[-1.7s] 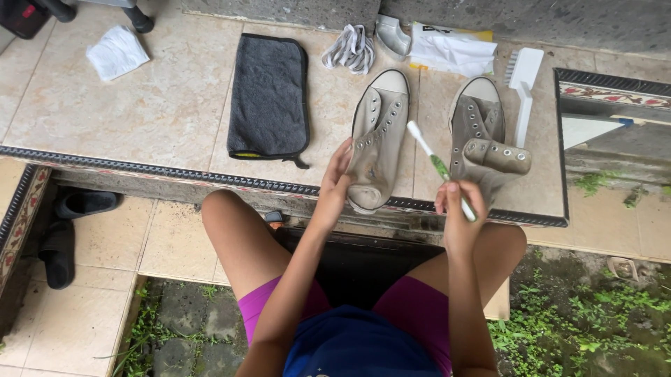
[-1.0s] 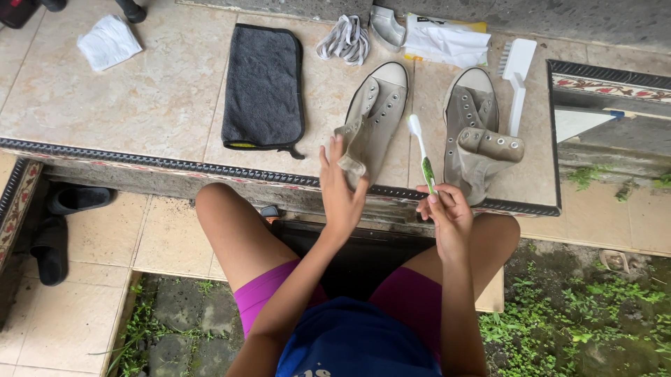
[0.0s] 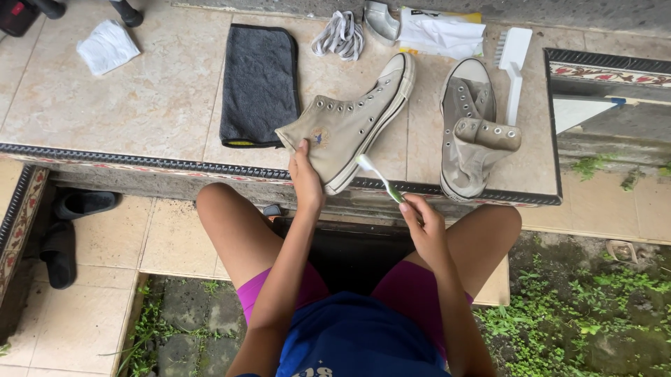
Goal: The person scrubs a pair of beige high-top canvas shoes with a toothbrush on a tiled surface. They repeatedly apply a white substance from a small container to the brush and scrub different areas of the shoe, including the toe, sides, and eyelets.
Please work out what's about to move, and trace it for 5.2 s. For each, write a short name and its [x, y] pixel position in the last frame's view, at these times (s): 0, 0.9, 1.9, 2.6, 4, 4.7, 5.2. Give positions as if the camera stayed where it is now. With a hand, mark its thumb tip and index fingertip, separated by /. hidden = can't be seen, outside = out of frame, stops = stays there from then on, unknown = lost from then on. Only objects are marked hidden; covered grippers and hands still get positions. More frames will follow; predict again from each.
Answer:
beige high-top canvas shoe: [351, 124] [345, 126] [362, 130] [367, 130] [345, 115] [343, 131] [342, 136]
white and green toothbrush: [392, 191] [375, 180] [380, 201] [408, 185] [416, 31] [414, 30] [399, 34]
left hand: [305, 141]/[310, 136] [297, 145]/[302, 142] [320, 152]/[323, 145] [331, 148]/[342, 142] [309, 143]/[321, 149] [308, 160]/[317, 159] [307, 165]/[315, 164]
right hand: [403, 207]/[399, 200] [390, 193]/[386, 179] [399, 210]/[388, 198] [421, 200]/[417, 187] [431, 37]/[417, 34] [418, 27]/[414, 31] [403, 39]/[398, 44]

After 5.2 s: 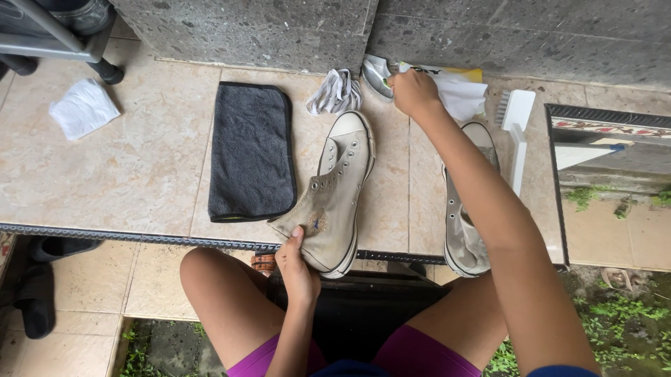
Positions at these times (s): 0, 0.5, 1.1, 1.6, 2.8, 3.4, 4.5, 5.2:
beige high-top canvas shoe: [334, 197] [336, 192] [340, 198] [354, 196] [361, 195] [361, 191] stops
white and green toothbrush: [392, 82] [407, 71] [428, 87] [405, 261] [402, 267] [401, 271] [437, 215] [409, 203]
left hand: [297, 230]/[306, 227] [307, 221]/[309, 248] [308, 211]/[318, 203] [325, 215]/[335, 210] [323, 226]/[335, 225] [326, 219]/[335, 214] [330, 216]/[341, 219] [330, 213]/[341, 212]
right hand: [397, 88]/[392, 92] [412, 74]/[403, 73] [441, 97]/[432, 89] [423, 276]/[418, 276] [410, 277]/[409, 278] [412, 277]/[413, 282] [457, 224]/[467, 188] [432, 155]/[423, 146]

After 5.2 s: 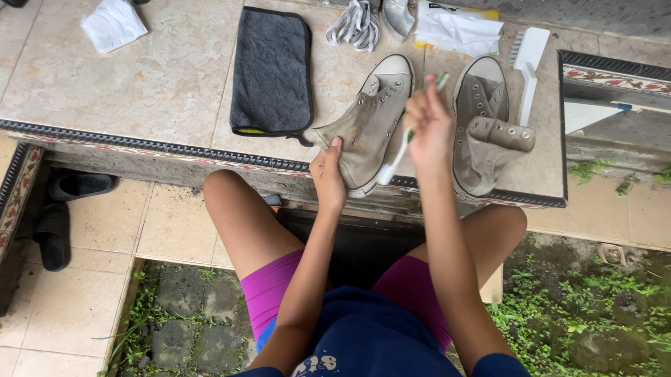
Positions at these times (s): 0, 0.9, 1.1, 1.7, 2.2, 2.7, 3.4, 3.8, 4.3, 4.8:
beige high-top canvas shoe: [369, 126] [373, 129] [377, 129] [378, 124] stops
white and green toothbrush: [411, 133] [397, 130] [403, 128] [394, 142] [409, 131] [423, 118] [406, 130] [401, 136] [410, 131] [415, 120]
left hand: [336, 147]/[346, 148] [347, 155]/[356, 157] [345, 154]/[357, 156] [355, 156]/[367, 163] [344, 152]/[353, 150] [342, 150]/[349, 147] [349, 148]/[359, 147] [351, 148]/[362, 148] [349, 150]/[359, 151] [344, 152]/[352, 150]
right hand: [435, 85]/[428, 75] [430, 70]/[426, 76] [424, 73]/[419, 79] [407, 91]/[406, 93] [437, 80]/[434, 82] [458, 72]/[454, 78] [437, 81]/[433, 84] [429, 82]/[423, 84] [440, 85]/[435, 89] [445, 77]/[438, 86]

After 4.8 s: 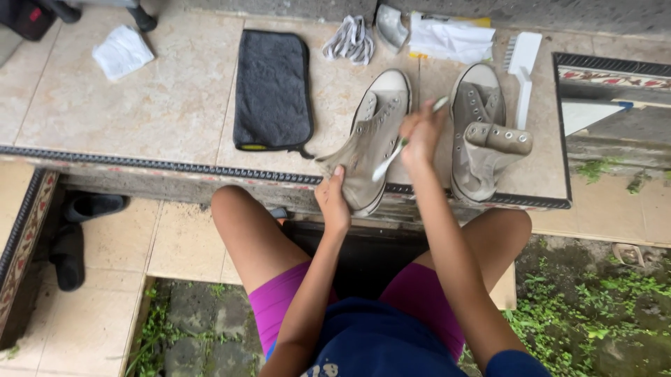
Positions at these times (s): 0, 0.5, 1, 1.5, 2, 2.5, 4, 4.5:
white and green toothbrush: [406, 140] [413, 145] [395, 160] [401, 162] [407, 162] [414, 153] [401, 164] [404, 149]
left hand: [338, 174]/[346, 171] [330, 171]/[339, 169] [341, 173]/[350, 174] [350, 174]/[359, 181] [346, 172]/[356, 174] [341, 173]/[350, 170] [348, 171]/[356, 168] [342, 168]/[351, 167]
right hand: [432, 99]/[427, 107] [446, 108]/[443, 114] [427, 116]/[420, 122] [431, 122]/[428, 124] [434, 122]/[429, 129] [458, 114]/[440, 126] [437, 132]/[427, 140] [449, 124]/[434, 130]

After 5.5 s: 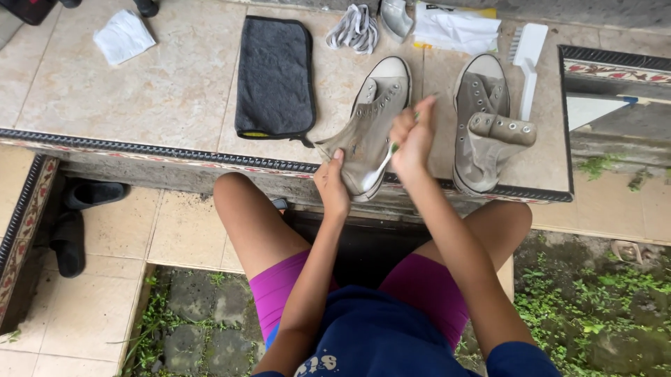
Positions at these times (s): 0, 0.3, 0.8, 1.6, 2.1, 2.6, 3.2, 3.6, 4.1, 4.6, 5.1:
white and green toothbrush: [396, 146] [401, 144] [396, 147] [404, 145] [423, 129] [400, 143] [411, 140] [422, 134] [412, 152] [408, 145] [419, 135]
right hand: [439, 97]/[420, 117] [446, 99]/[423, 117] [434, 101]/[418, 115] [439, 108]/[425, 120] [464, 100]/[452, 107] [434, 97]/[421, 113] [452, 98]/[435, 113] [458, 103]/[445, 110] [456, 123]/[440, 128] [448, 106]/[433, 116] [463, 99]/[447, 109]

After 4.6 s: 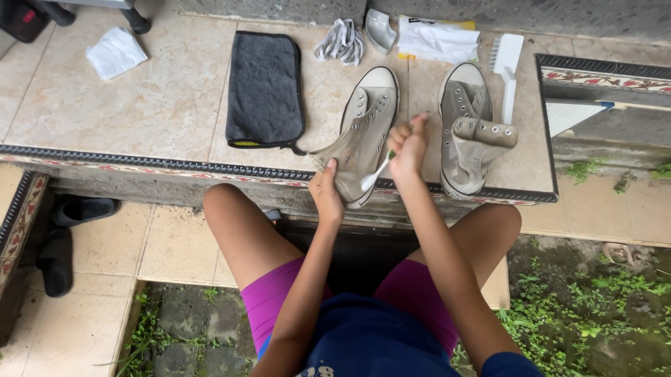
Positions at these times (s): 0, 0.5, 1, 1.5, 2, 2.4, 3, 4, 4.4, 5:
white and green toothbrush: [393, 153] [403, 143] [392, 162] [410, 145] [401, 155] [407, 144] [406, 150] [400, 149] [399, 152] [393, 152]
left hand: [330, 167]/[339, 166] [330, 165]/[339, 163] [327, 165]/[335, 164] [326, 165]/[335, 164] [326, 166]/[335, 166] [327, 166]/[337, 166] [333, 167]/[341, 165] [342, 169]/[353, 168] stops
right hand: [429, 115]/[415, 125] [442, 108]/[428, 118] [433, 120]/[414, 131] [455, 113]/[438, 121] [445, 114]/[426, 124] [451, 107]/[435, 117] [455, 112]/[436, 120] [443, 112]/[426, 121] [432, 111]/[419, 120] [428, 113]/[414, 124]

